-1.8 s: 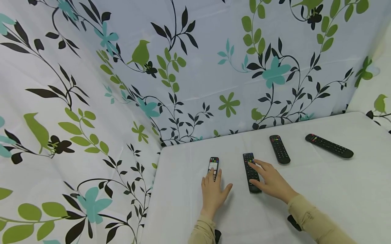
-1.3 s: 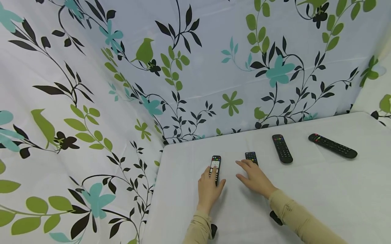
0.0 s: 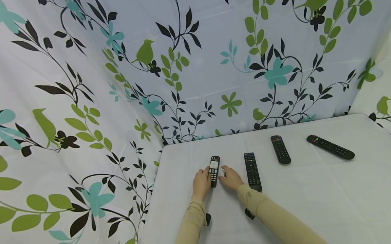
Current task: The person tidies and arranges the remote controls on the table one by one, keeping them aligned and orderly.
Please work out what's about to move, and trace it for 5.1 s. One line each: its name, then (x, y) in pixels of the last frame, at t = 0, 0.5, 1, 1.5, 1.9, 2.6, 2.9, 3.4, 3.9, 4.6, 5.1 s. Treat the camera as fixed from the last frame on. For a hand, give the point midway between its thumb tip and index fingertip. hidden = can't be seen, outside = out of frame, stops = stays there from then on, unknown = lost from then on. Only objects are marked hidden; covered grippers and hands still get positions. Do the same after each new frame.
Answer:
small black remote with white buttons: (214, 171) (214, 170) (214, 172) (216, 174) (220, 176) (225, 177) stops
left hand: (206, 170) (205, 172) (207, 172) (209, 172) (212, 178) (218, 179) (219, 179) (218, 178) (222, 171) (239, 168) (242, 173)
right hand: (217, 171) (212, 175) (213, 176) (216, 177) (220, 180) (226, 180) (226, 180) (227, 178) (228, 170) (248, 163) (257, 171)

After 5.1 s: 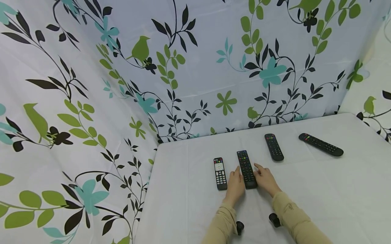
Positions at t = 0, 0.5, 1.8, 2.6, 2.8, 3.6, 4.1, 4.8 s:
left hand: (236, 170) (239, 175) (237, 171) (258, 153) (262, 150) (272, 152) (275, 156) (274, 161)
right hand: (251, 168) (250, 172) (251, 167) (279, 146) (282, 146) (282, 151) (279, 152) (279, 156)

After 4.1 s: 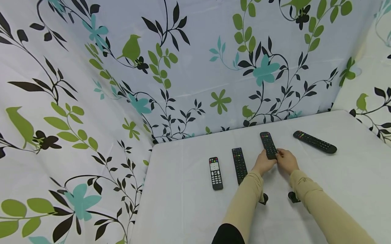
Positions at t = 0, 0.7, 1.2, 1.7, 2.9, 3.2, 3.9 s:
short rounded black remote: (269, 146) (268, 150) (269, 155) (269, 159) (268, 164) stops
left hand: (269, 155) (269, 160) (268, 166) (266, 172) (267, 179) (267, 178) (283, 166)
right hand: (273, 151) (273, 155) (274, 160) (273, 166) (273, 170) (272, 170) (285, 150)

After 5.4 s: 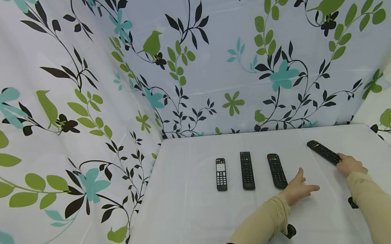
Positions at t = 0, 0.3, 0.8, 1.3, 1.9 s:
long rounded black remote: (327, 155) (327, 156) (317, 161) (312, 166) (309, 171)
left hand: (306, 177) (309, 179) (305, 180) (306, 182) (311, 184)
right hand: (336, 157) (334, 159) (321, 164) (314, 169) (312, 174)

